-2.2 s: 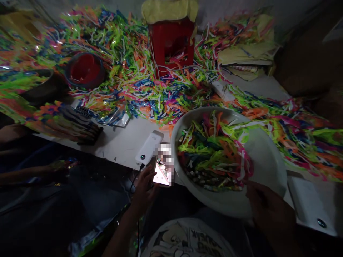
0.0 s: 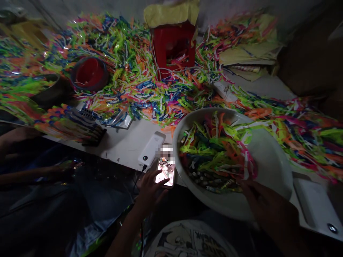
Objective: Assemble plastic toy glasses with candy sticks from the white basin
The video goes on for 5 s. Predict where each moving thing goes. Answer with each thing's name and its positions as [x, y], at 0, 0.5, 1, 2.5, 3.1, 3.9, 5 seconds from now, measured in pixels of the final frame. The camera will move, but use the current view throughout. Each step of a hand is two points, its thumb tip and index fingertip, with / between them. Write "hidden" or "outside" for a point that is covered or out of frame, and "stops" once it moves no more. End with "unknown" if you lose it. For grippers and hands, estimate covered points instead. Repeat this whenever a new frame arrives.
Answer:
left hand: [164, 189]/[168, 180] [165, 189]/[170, 182] [166, 190]/[169, 180] [156, 182]/[160, 179] [157, 181]/[159, 175] [157, 182]/[160, 177] [159, 153]/[161, 145]
right hand: [242, 184]/[240, 182] [243, 184]/[241, 182] [243, 184]/[240, 183] [243, 184]/[241, 183] [243, 185]/[241, 182] [243, 185]/[242, 182] [231, 182]/[222, 173]

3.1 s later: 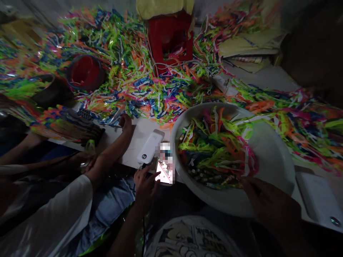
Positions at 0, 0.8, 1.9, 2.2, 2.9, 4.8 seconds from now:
left hand: [157, 179]/[159, 173] [157, 180]/[160, 175] [157, 151]/[159, 143] [162, 126]/[166, 120] [173, 121]/[175, 112] unknown
right hand: [243, 181]/[241, 178] [243, 181]/[242, 178] [231, 179]/[222, 169] unknown

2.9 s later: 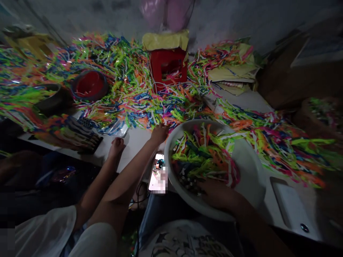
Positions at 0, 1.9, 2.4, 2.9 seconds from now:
right hand: [204, 196]/[196, 188] [201, 185]/[196, 180] [201, 185]/[197, 182] [201, 187]/[197, 184]

